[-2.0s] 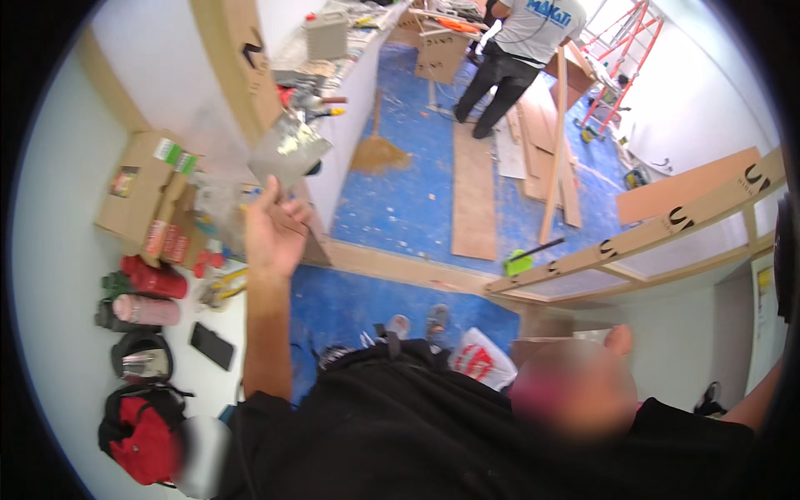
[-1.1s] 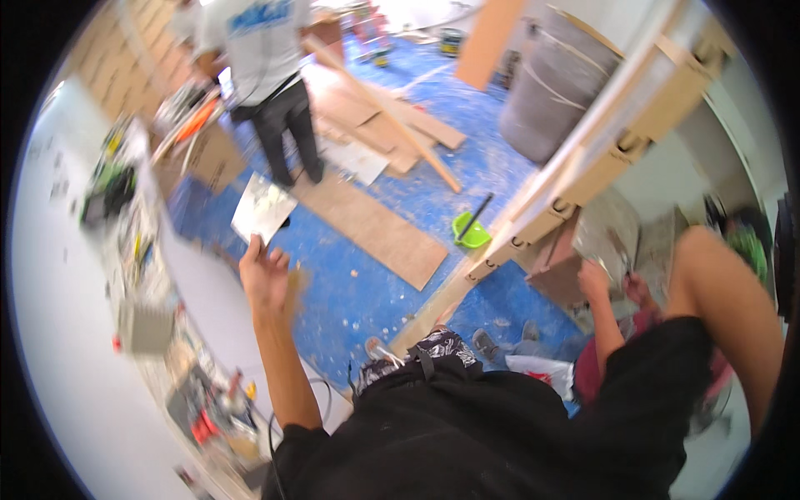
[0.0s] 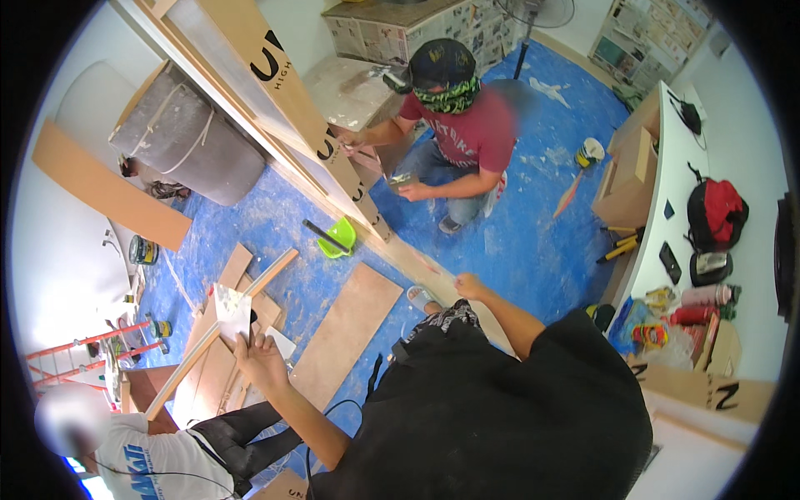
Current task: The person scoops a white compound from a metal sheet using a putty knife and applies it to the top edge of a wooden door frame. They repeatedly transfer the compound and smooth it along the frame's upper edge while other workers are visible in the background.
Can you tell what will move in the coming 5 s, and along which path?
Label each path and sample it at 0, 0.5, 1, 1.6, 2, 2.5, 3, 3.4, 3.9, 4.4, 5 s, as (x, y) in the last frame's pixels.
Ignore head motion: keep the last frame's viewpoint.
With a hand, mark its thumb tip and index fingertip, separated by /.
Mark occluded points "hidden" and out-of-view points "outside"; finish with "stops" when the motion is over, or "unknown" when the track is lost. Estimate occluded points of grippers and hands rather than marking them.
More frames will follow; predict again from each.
square metal sheet with putty: (232, 312) (264, 322) (303, 306) (463, 134) (557, 88) (561, 53) (523, 35) (529, 33) (567, 68) (642, 152) (700, 247)
left hand: (236, 336)/(242, 330) (263, 345)/(270, 341) (305, 326)/(312, 323) (467, 158)/(472, 160) (552, 95)/(559, 105) (558, 57)/(566, 68) (529, 39)/(535, 44) (537, 38)/(540, 42) (577, 73)/(569, 72) (645, 147)/(635, 147) (699, 234)/(690, 232)
right hand: (455, 289)/(457, 288) (493, 380)/(497, 376) (505, 339)/(504, 331) (546, 242)/(546, 244) (577, 254)/(576, 256) (593, 182)/(593, 185) (558, 123)/(560, 126) (542, 118)/(543, 121) (515, 117)/(513, 119) (547, 147)/(542, 150) unknown

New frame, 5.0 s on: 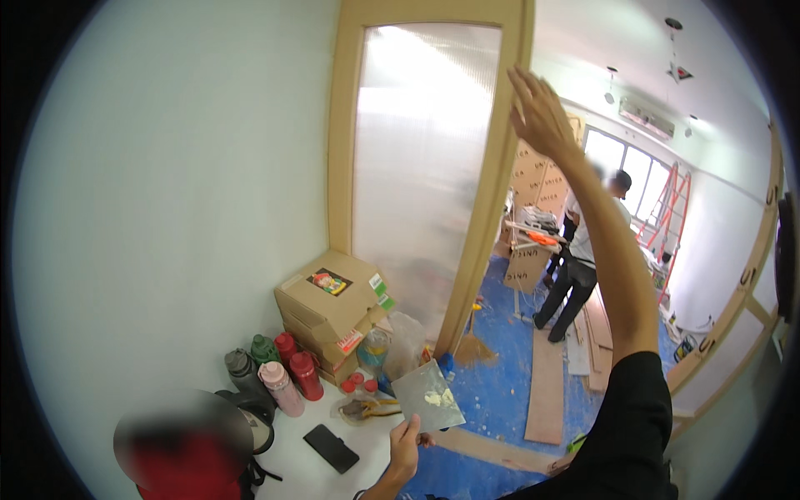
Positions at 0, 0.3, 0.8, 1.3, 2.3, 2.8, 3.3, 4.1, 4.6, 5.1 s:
square metal sheet with putty: (428, 397) (401, 373) (404, 330) (419, 286) (417, 319) (413, 319) (420, 313) (424, 320) stops
blue putty knife: hidden hidden hidden hidden (432, 311) (482, 307) (455, 321) (453, 332) (456, 324) (472, 327)
left hand: (415, 418)/(427, 422) (390, 390)/(403, 394) (398, 350)/(407, 350) (406, 309)/(417, 304) (403, 325)/(422, 325) (398, 313)/(397, 310) (408, 305)/(405, 314) (409, 310)/(407, 319) (419, 313)/(417, 323) (410, 314)/(409, 322)
right hand: (517, 106)/(515, 71) (479, 35)/(477, 9) (481, 46)/(492, 25) (492, 244)/(489, 235) (440, 315)/(430, 314) (484, 312)/(488, 302) (462, 330)/(456, 318) (458, 340)/(453, 329) (463, 329)/(459, 319) (476, 328)/(471, 328)

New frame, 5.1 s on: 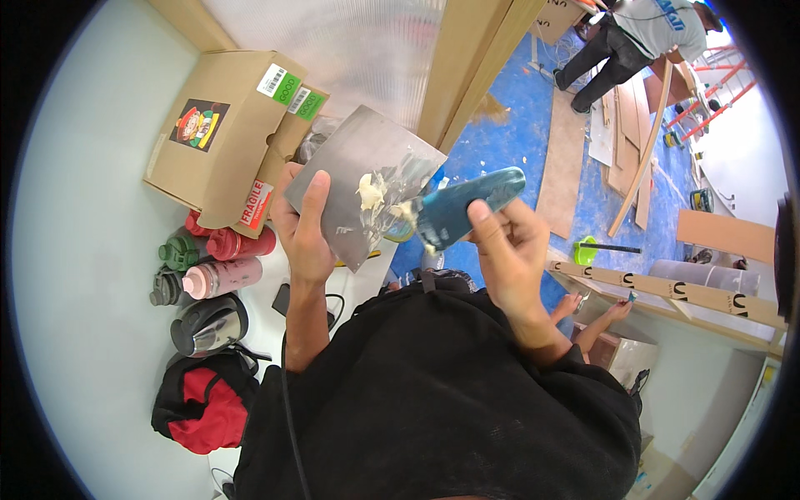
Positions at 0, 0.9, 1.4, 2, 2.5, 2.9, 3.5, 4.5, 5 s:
square metal sheet with putty: (365, 182) (386, 190) (374, 180) (364, 183) (355, 179) (357, 179) (359, 175) (329, 159) (260, 137)
blue putty knife: (465, 206) (442, 224) (433, 261) (463, 222) (458, 248) (458, 227) (456, 240) hidden (344, 256)
left hand: (318, 174)/(320, 189) (351, 180)/(350, 196) (330, 171)/(335, 188) (330, 179)/(336, 194) (319, 175)/(325, 191) (327, 175)/(335, 195) (321, 176)/(330, 192) (289, 159)/(292, 138) (213, 139)/(224, 124)
right hand: (473, 212)/(462, 205) (456, 232)/(451, 218) (451, 261)/(436, 245) (465, 229)/(465, 239) (452, 253)/(451, 234) (461, 235)/(455, 216) (451, 241)/(450, 221) unknown

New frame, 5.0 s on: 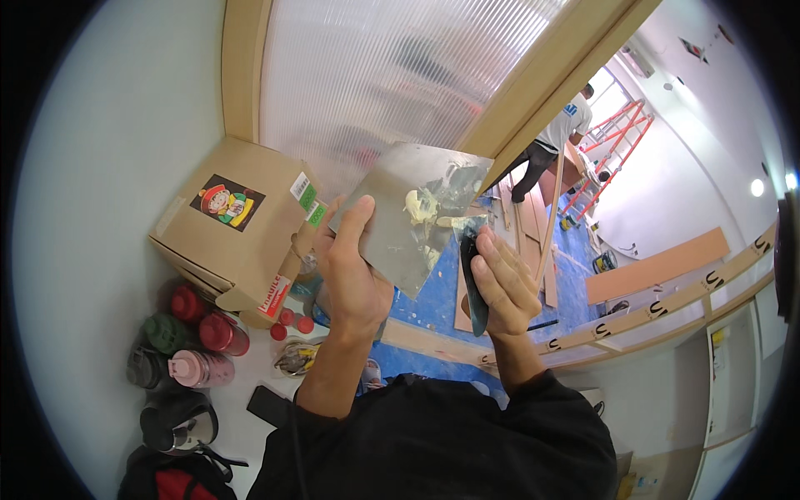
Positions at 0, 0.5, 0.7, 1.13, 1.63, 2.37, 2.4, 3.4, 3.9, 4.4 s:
square metal sheet with putty: (410, 211) (411, 216) (421, 229) (417, 241) (421, 248) (430, 256) (429, 252) (407, 254) (400, 254) (402, 261)
blue putty knife: (472, 275) (504, 245) (520, 260) (486, 257) (502, 265) (461, 305) (460, 300) (484, 268) (457, 279) (445, 311)
left hand: (362, 201)/(370, 194) (364, 202)/(369, 205) (387, 208)/(384, 220) (386, 211)/(387, 228) (389, 229)/(387, 242) (395, 236)/(402, 231) (394, 235)/(402, 229) (383, 237)/(378, 259) (380, 238)/(383, 249) (376, 240)/(383, 245)
right hand: (462, 268)/(470, 255) (504, 257)/(514, 242) (510, 255)/(510, 243) (496, 255)/(494, 250) (507, 263)/(505, 258) (458, 301)/(458, 293) (457, 301)/(457, 293) (480, 271)/(485, 262) (454, 281)/(458, 270) (452, 306)/(456, 300)

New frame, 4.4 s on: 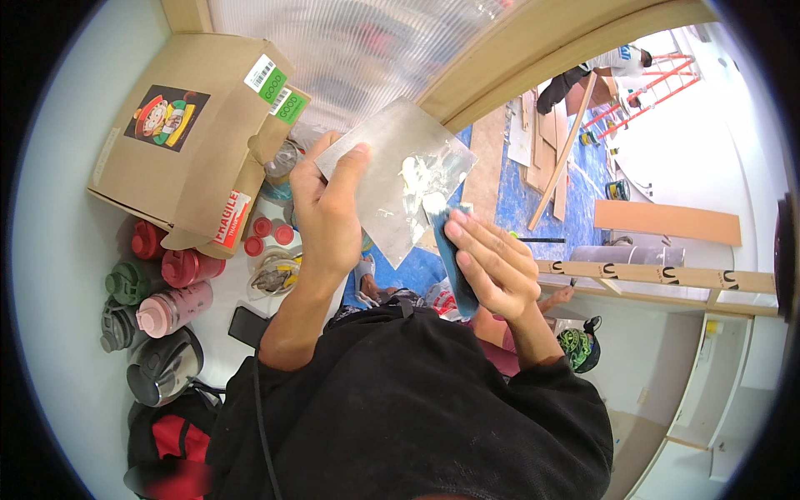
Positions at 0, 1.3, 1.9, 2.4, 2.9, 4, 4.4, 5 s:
square metal sheet with putty: (396, 176) (388, 179) (388, 177) (413, 182) (393, 174) (374, 166) (394, 170) (385, 166)
blue putty knife: (454, 256) (494, 218) (505, 226) (448, 260) (496, 231) hidden hidden hidden
left hand: (357, 144)/(369, 152) (343, 152)/(344, 171) (351, 146)/(355, 166) (367, 148)/(382, 144) (356, 142)/(364, 155) (339, 151)/(321, 137) (354, 153)/(335, 133) (339, 152)/(326, 136)
right hand: (464, 248)/(471, 245) (497, 223)/(502, 211) (488, 237)/(498, 220) (447, 270)/(440, 259) (488, 223)/(491, 210) unknown

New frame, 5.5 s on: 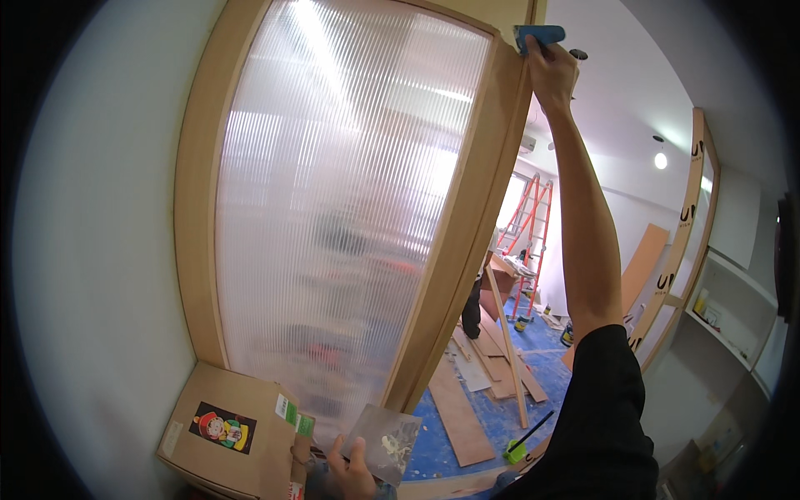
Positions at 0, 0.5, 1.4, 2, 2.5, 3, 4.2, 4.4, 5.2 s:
square metal sheet with putty: (382, 442) (388, 441) (385, 442) (387, 441) (387, 441) (385, 441) (400, 439) (402, 438) (397, 404)
blue putty knife: (538, 36) (513, 31) (508, 30) (535, 30) (512, 36) (532, 40) (528, 30) (522, 30) (435, 428)
left hand: (355, 441)/(340, 435) (362, 439)/(349, 433) (358, 442)/(342, 436) (359, 440)/(343, 434) (359, 443)/(343, 437) (355, 441)/(339, 435) (370, 440)/(354, 435) (374, 440)/(358, 434) (373, 419)/(369, 397)
right hand: (531, 40)/(533, 45) (511, 38)/(510, 31) (505, 32)/(506, 27) (528, 34)/(527, 39) (513, 41)/(511, 34) (524, 46)/(527, 44) (523, 36)/(530, 40) (517, 37)/(525, 40) (447, 428)/(437, 425)

